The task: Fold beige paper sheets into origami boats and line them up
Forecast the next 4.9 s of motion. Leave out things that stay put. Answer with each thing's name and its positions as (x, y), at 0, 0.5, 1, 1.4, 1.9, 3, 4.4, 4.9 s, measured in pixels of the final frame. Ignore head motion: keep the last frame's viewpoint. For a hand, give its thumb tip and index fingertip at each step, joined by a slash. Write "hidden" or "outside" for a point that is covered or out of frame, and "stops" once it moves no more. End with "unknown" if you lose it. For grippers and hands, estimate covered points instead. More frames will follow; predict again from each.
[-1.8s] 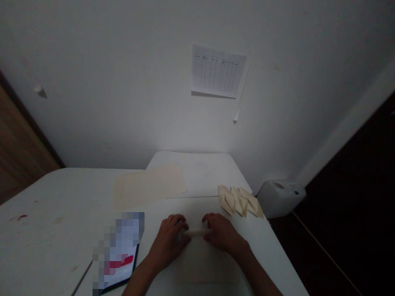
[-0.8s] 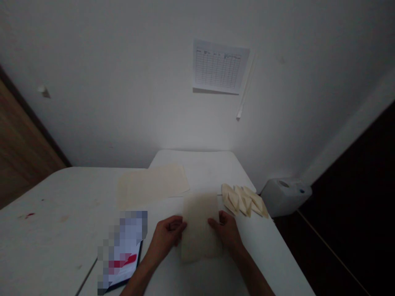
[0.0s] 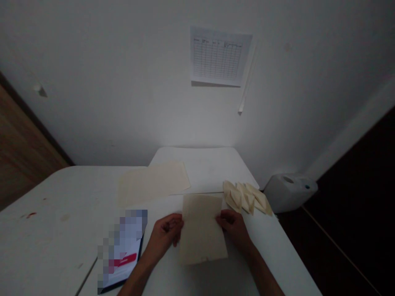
beige paper sheet: (203, 229) (205, 235) (203, 229) (203, 226) (203, 242) (197, 260) (210, 256) (211, 254)
left hand: (185, 222)/(185, 222) (181, 224)/(187, 215) (194, 240)/(206, 233) (197, 228)/(198, 229) (196, 223)/(191, 217) (198, 230)/(197, 227) stops
right hand: (216, 219)/(216, 218) (220, 218)/(217, 216) (220, 218)/(216, 214) (215, 225)/(213, 208) (206, 228)/(204, 217) (208, 237)/(214, 233) (208, 226)/(210, 215) (209, 225)/(211, 217)

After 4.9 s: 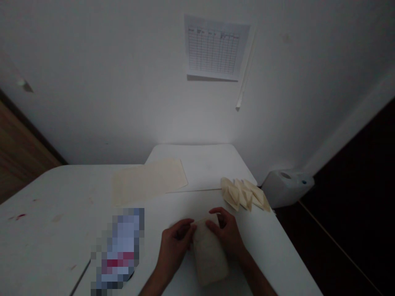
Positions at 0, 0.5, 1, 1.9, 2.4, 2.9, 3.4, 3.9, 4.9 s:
beige paper sheet: (209, 251) (209, 251) (209, 252) (207, 259) (205, 260) (204, 259) (205, 258) (203, 259) (200, 247)
left hand: (197, 226)/(196, 223) (197, 225)/(196, 225) (196, 225)/(195, 226) (196, 228)/(196, 234) (194, 226)/(194, 231) (193, 225)/(193, 231) (195, 227)/(194, 233) (193, 226)/(193, 231) (187, 224)/(190, 225)
right hand: (207, 223)/(209, 214) (207, 223)/(210, 216) (207, 223)/(210, 216) (209, 225)/(215, 219) (213, 222)/(214, 220) (211, 223)/(213, 225) (208, 225)/(208, 228) (212, 223)/(211, 232) (212, 221)/(210, 222)

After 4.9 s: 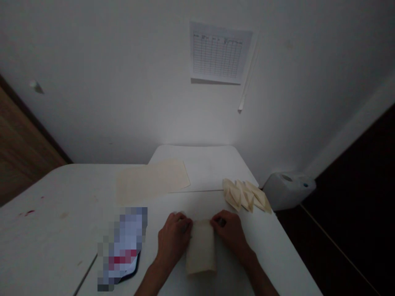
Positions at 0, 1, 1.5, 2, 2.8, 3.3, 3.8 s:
left hand: (189, 224)/(192, 226) (190, 221)/(192, 223) (192, 223)/(198, 221) (198, 235)/(206, 234) (195, 231)/(202, 234) (194, 232)/(202, 233) (199, 238)/(206, 232)
right hand: (213, 221)/(212, 222) (214, 230)/(210, 222) (214, 231)/(209, 223) (214, 231)/(209, 225) (216, 255)/(210, 223) (217, 279)/(211, 228) (216, 277)/(210, 229)

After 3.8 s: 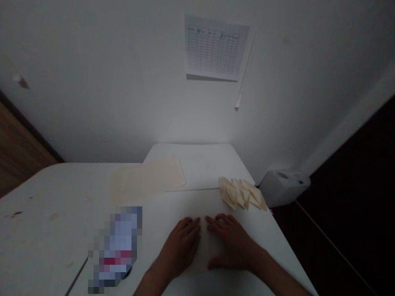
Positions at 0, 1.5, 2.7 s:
beige paper sheet: (202, 245) (199, 237) (204, 236)
left hand: (195, 236)/(202, 230) (188, 245)/(190, 249) (189, 240)/(192, 221)
right hand: (211, 275)/(205, 228) (209, 225)/(204, 222) (227, 231)/(215, 218)

